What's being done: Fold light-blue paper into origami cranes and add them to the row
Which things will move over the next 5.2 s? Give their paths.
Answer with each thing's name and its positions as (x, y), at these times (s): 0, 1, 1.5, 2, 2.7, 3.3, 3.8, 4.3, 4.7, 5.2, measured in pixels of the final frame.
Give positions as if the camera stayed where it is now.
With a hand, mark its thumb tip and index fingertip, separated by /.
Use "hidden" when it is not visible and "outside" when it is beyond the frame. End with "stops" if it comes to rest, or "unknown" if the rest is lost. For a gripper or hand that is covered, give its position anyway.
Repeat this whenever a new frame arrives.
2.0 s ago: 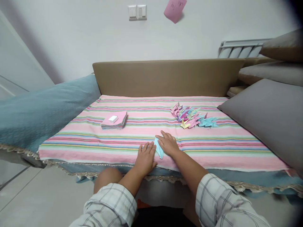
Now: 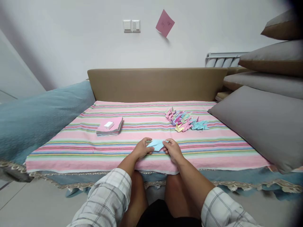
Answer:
left hand: (155, 148)/(152, 141) (162, 163)/(160, 146) (156, 167)/(158, 152) (157, 166)/(155, 150) (150, 154)/(147, 144) (156, 151)/(156, 148) (156, 150)/(155, 150) (155, 148)/(154, 151) (155, 148)/(154, 150) (153, 148)/(158, 148)
right hand: (163, 141)/(164, 142) (156, 155)/(157, 143) (157, 153)/(157, 143) (158, 152)/(157, 143) (158, 152)/(157, 144) (160, 151)/(158, 148) (160, 150)/(160, 150) (159, 147)/(160, 149) stops

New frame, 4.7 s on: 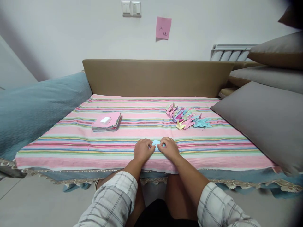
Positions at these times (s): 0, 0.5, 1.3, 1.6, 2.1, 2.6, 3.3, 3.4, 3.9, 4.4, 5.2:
left hand: (154, 146)/(153, 148) (152, 146)/(158, 146) (152, 146)/(157, 145) (152, 147)/(158, 145) (155, 155)/(160, 149) (160, 154)/(158, 145) (152, 151)/(158, 144) (152, 151)/(158, 144) (151, 151)/(158, 144) (150, 149)/(157, 149) (156, 148)/(155, 150)

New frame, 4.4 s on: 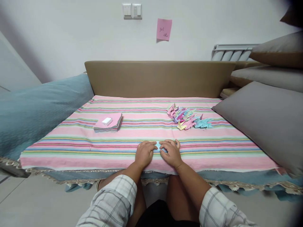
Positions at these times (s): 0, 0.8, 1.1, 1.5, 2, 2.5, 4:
left hand: (152, 150)/(158, 149) (157, 148)/(156, 150) (156, 147)/(156, 151) (156, 147)/(156, 149) (155, 148)/(160, 147) (155, 149)/(160, 147) (158, 149)/(159, 148)
right hand: (161, 150)/(161, 150) (161, 147)/(161, 150) (161, 146)/(162, 149) (161, 147)/(162, 146) (164, 146)/(161, 145) (166, 147)/(163, 145) (163, 150)/(161, 149)

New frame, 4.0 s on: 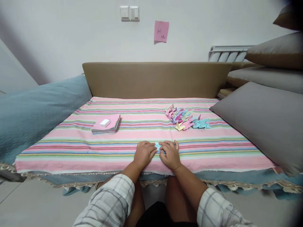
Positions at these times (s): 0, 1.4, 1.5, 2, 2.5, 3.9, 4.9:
left hand: (157, 151)/(157, 149) (154, 146)/(154, 146) (154, 146)/(154, 147) (155, 145)/(152, 144) (151, 145)/(153, 142) (154, 151)/(152, 151) (153, 149)/(151, 151)
right hand: (161, 151)/(160, 151) (160, 151)/(157, 144) (159, 152)/(155, 145) (158, 151)/(154, 145) (158, 151)/(154, 145) (158, 150)/(158, 151) (158, 148)/(159, 151)

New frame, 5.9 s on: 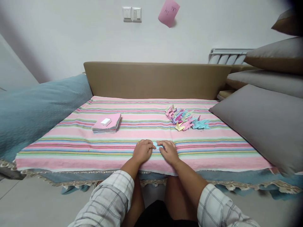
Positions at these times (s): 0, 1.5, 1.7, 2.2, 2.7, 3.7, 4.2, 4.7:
left hand: (152, 148)/(156, 148) (154, 155)/(160, 151) (155, 155)/(159, 149) (159, 156)/(157, 146) (153, 153)/(158, 148) (156, 152)/(155, 152) (155, 149)/(154, 151) (155, 149)/(154, 152)
right hand: (161, 148)/(157, 146) (161, 148)/(158, 144) (163, 148)/(159, 146) (160, 155)/(156, 152) (162, 150)/(157, 146) (160, 151)/(159, 151) (160, 148)/(160, 150) (160, 148)/(160, 149)

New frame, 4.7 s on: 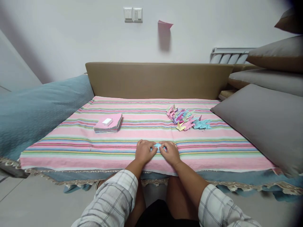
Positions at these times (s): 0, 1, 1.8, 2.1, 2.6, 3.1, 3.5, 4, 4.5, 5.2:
light-blue folded paper: (158, 146) (159, 147) (160, 147) (161, 147) (159, 136) (160, 135) (156, 135) stops
left hand: (157, 148)/(155, 151) (154, 149)/(160, 149) (156, 152)/(160, 151) (159, 151)/(158, 150) (156, 141)/(155, 142) (159, 135)/(156, 137) (157, 134)/(152, 136) (156, 136)/(152, 139) stops
right hand: (161, 148)/(161, 149) (164, 147)/(161, 145) (165, 148)/(161, 144) (165, 147)/(160, 144) (171, 141)/(172, 139) (161, 134)/(161, 131) (157, 133)/(159, 133) (158, 136)/(158, 136) (159, 138)/(159, 137) (159, 140)/(159, 139)

